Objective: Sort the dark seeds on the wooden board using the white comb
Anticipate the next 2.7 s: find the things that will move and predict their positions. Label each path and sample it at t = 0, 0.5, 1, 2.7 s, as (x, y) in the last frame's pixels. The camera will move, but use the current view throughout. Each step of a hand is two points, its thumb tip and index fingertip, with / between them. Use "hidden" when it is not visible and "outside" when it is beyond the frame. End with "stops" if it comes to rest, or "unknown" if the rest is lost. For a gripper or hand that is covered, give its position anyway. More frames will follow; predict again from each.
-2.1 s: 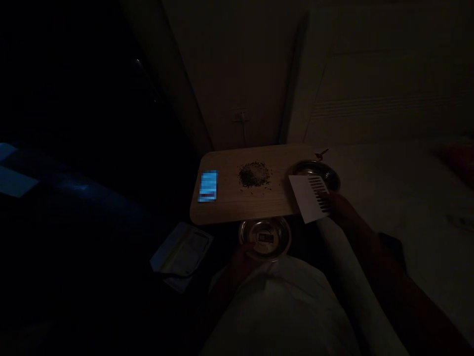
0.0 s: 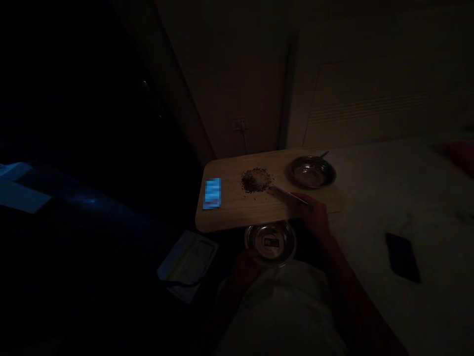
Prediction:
right hand: (299, 203)/(291, 194) (299, 200)/(293, 195) (299, 200)/(292, 195) (303, 198)/(301, 194)

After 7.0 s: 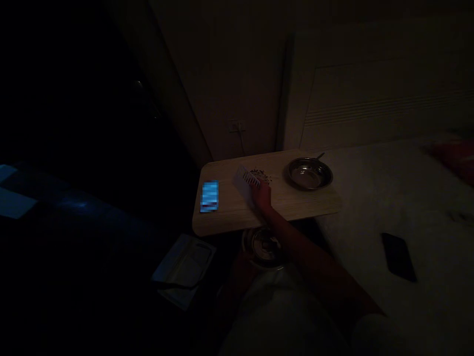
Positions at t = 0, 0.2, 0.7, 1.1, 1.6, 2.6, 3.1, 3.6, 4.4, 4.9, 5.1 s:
white comb: (246, 185) (252, 183) (251, 174) (240, 174) (260, 161) (260, 173) (257, 172) (237, 191) (263, 186) stops
left hand: (256, 253)/(257, 239) (255, 253)/(257, 238) (255, 252)/(258, 240) (254, 252)/(257, 243) (255, 253)/(256, 241) (256, 256)/(255, 250) (254, 252)/(257, 242) (255, 252)/(258, 244) unknown
right hand: (250, 183)/(248, 180) (257, 181)/(255, 179) (256, 172)/(254, 169) (244, 177)/(243, 169) (264, 166)/(261, 161) (266, 173)/(262, 168) (262, 171)/(258, 168) (241, 189)/(238, 189) (276, 185)/(272, 180) (273, 187)/(271, 183) (275, 190)/(273, 186)

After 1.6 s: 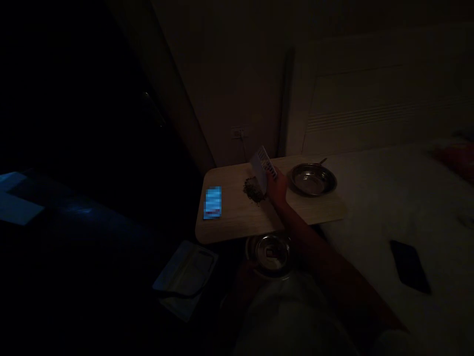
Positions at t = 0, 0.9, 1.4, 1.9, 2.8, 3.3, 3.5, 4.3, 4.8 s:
white comb: (263, 168) (263, 180) (260, 178) (240, 198) (267, 193) (267, 195) (268, 196) (288, 192) (297, 197)
left hand: (259, 263)/(260, 249) (260, 265)/(259, 259) (258, 262)/(261, 250) (259, 261)/(262, 253) unknown
right hand: (267, 173)/(264, 167) (269, 179)/(264, 175) (265, 178)/(261, 175) (244, 195)/(241, 196) (279, 191)/(275, 187) (277, 193)/(275, 190) (278, 197)/(277, 192) (298, 194)/(299, 191) (303, 199)/(304, 197)

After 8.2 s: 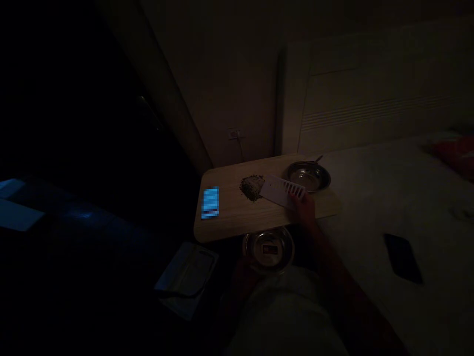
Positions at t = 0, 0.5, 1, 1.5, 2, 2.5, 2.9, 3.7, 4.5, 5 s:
white comb: (282, 192) (277, 191) (275, 193) (278, 195) (276, 196) (269, 197) (264, 200) (265, 212) (294, 190) (287, 193)
right hand: (291, 193)/(291, 191) (286, 192)/(286, 190) (283, 193)/(283, 191) (286, 195)/(286, 193) (284, 196)/(284, 194) (278, 196)/(278, 195) (274, 198)/(273, 197) (274, 208)/(275, 207) (301, 192)/(302, 189) (294, 194)/(294, 191)

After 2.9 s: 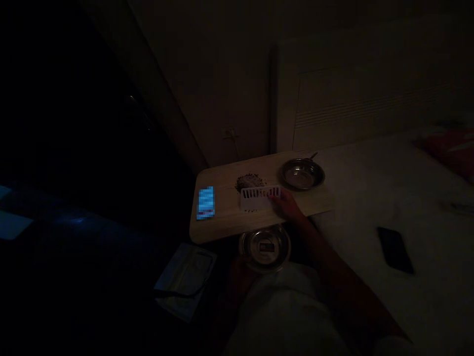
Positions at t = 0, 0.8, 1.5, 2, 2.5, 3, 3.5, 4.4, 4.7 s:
white comb: (260, 199) (261, 211) (289, 187) (282, 191) (281, 190) (269, 194) stops
right hand: (270, 197)/(269, 195) (270, 206)/(270, 205) (296, 190)/(297, 187) (289, 192)/(289, 189) (288, 192)/(288, 190) (277, 194)/(276, 192) stops

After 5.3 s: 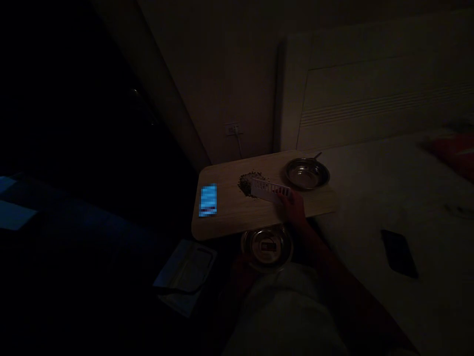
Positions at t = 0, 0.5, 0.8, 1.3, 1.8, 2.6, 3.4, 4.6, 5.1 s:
white comb: (270, 192) (271, 193) (270, 193) (268, 193) (266, 197) (257, 205) (256, 208) (279, 189) (274, 194)
right hand: (279, 194)/(278, 193) (279, 194)/(279, 193) (278, 194)/(278, 193) (277, 194)/(276, 194) (275, 197)/(274, 197) (267, 203)/(267, 203) (254, 211)/(253, 210) (288, 194)/(288, 188) (283, 196)/(281, 193)

